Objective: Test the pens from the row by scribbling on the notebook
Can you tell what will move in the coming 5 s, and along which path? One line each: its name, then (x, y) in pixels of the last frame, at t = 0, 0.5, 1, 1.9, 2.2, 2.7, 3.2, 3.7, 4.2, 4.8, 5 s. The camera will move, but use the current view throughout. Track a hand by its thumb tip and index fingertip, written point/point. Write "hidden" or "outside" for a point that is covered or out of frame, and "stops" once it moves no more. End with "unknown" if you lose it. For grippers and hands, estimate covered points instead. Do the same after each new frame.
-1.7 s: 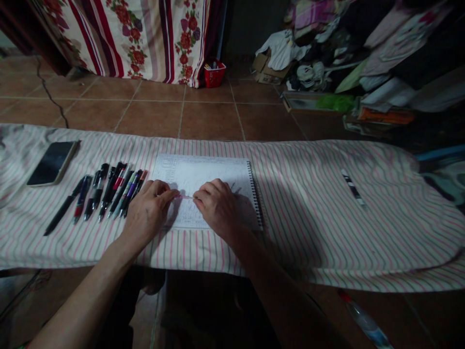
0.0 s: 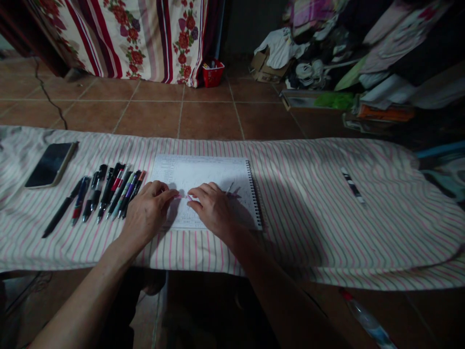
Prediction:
pink pen barrel: hidden (167, 190) (174, 188) (177, 187) (177, 188) hidden hidden hidden (173, 193) stops
short pink pen grip section: (193, 198) (193, 197) (195, 197) (202, 196) (210, 194) (215, 194) (217, 188) (217, 187) (222, 181) (217, 184) (215, 185)
left hand: (171, 196)/(178, 193) (165, 195)/(170, 189) (174, 192)/(175, 188) (178, 198)/(188, 192) (178, 199)/(186, 197) (186, 199)/(190, 197) (196, 190)/(199, 186) (201, 192)/(202, 186) (206, 194)/(205, 191) (210, 195)/(208, 190) (210, 194)/(208, 190)
right hand: (189, 203)/(189, 197) (189, 201)/(189, 198) (190, 199)/(193, 198) (197, 195)/(200, 197) (204, 191)/(206, 195) (206, 190)/(209, 195) (214, 190)/(211, 186) (215, 190)/(207, 183) (216, 186)/(213, 179) (219, 182)/(217, 184) (220, 182)/(218, 184)

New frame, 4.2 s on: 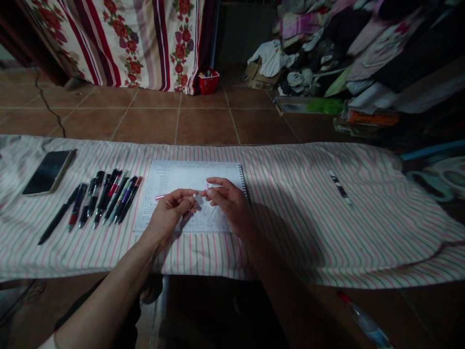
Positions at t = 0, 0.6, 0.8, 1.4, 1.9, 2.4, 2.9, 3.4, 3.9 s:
short pink pen grip section: (214, 185) (209, 188) (207, 189) (202, 192) (204, 193) (209, 190) (206, 190) (204, 193) (204, 195)
left hand: (199, 198)/(198, 195) (202, 199)/(201, 194) (202, 198)/(201, 194) (200, 196)/(198, 193) (203, 197)/(200, 192) (205, 197)/(200, 193) stops
right hand: (208, 190)/(206, 184) (211, 186)/(209, 188) (212, 186)/(210, 189) (202, 194)/(203, 190) (204, 195)/(205, 193) (207, 192)/(212, 191) (205, 193)/(207, 191) (203, 195)/(206, 193) (205, 197)/(205, 197)

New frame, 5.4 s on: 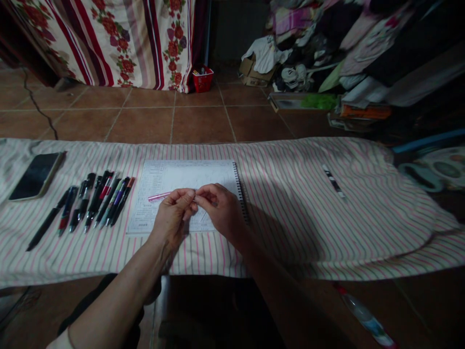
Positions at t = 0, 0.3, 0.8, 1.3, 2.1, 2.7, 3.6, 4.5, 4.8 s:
left hand: (199, 192)/(195, 194) (192, 190)/(191, 191) (188, 191)/(189, 190) (189, 191)/(189, 189) (193, 193)/(193, 191) (192, 195)/(193, 189) (191, 195)/(194, 190) (204, 197)/(203, 197) (204, 200)/(203, 199)
right hand: (196, 197)/(196, 197) (199, 194)/(197, 195) (201, 193)/(201, 193) (202, 193)/(197, 188) (204, 187)/(206, 186) (203, 190)/(204, 187) (201, 190)/(202, 190) (205, 190)/(199, 191) (203, 192)/(199, 194)

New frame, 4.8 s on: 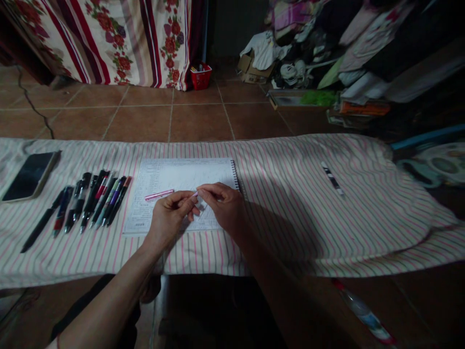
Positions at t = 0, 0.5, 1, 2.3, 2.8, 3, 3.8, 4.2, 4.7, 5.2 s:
thin white pen refill: hidden hidden hidden (212, 195) (216, 192) (219, 190) (220, 189) (220, 190) (219, 188) (225, 182)
short pink pen grip section: (197, 194) (198, 191) (201, 190) hidden (207, 195) (207, 195) (207, 195) (207, 195) (207, 195) hidden
left hand: (202, 199)/(201, 197) (202, 195)/(201, 194) (202, 197)/(203, 195) (208, 214)/(214, 213) (206, 211)/(209, 207) (204, 208)/(207, 208) (209, 209)/(211, 212) (207, 208)/(208, 212) (204, 206)/(209, 203) (206, 203)/(206, 201)
right hand: (201, 190)/(196, 192) (200, 191)/(196, 190) (203, 190)/(199, 180) (204, 194)/(210, 207) (214, 187)/(216, 201) (222, 177)/(222, 193) (222, 175)/(223, 192) (222, 176)/(224, 193) (220, 179)/(222, 194) (227, 177)/(222, 186)

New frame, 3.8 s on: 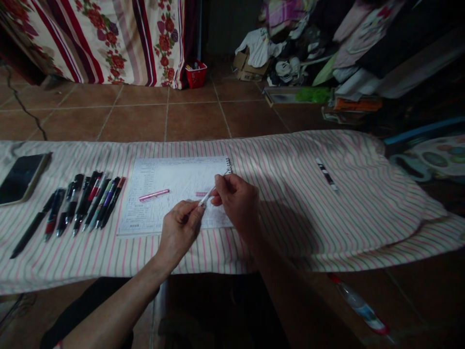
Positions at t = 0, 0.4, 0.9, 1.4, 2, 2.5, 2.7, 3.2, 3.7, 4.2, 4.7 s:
left hand: (204, 209)/(206, 211) (202, 207)/(203, 211) (199, 206)/(203, 202) (200, 203)/(200, 201) (198, 204)/(202, 202) (197, 204)/(200, 204) (197, 204)/(200, 204) (198, 205)/(200, 204) (198, 204)/(200, 204) (198, 204)/(200, 208) (196, 202)/(201, 203)
right hand: (216, 174)/(217, 191) (216, 175)/(218, 192) (214, 178)/(216, 193) (220, 176)/(216, 185) (213, 180)/(211, 188) (205, 185)/(208, 187) (202, 191)/(203, 189) stops

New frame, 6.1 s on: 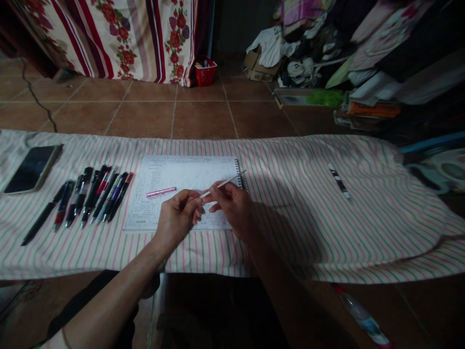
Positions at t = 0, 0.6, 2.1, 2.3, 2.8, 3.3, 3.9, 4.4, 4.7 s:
thin white pen refill: (222, 184) (224, 183) (228, 190) stops
left hand: (203, 199)/(201, 202) (203, 199)/(197, 200) (204, 202)/(197, 206) (203, 203)/(197, 206) (206, 204)/(197, 204) (203, 205)/(196, 196) stops
right hand: (210, 186)/(211, 189) (206, 190)/(208, 191) (202, 200)/(207, 200) (202, 202)/(206, 199) (202, 199)/(208, 199) (204, 195)/(208, 197) stops

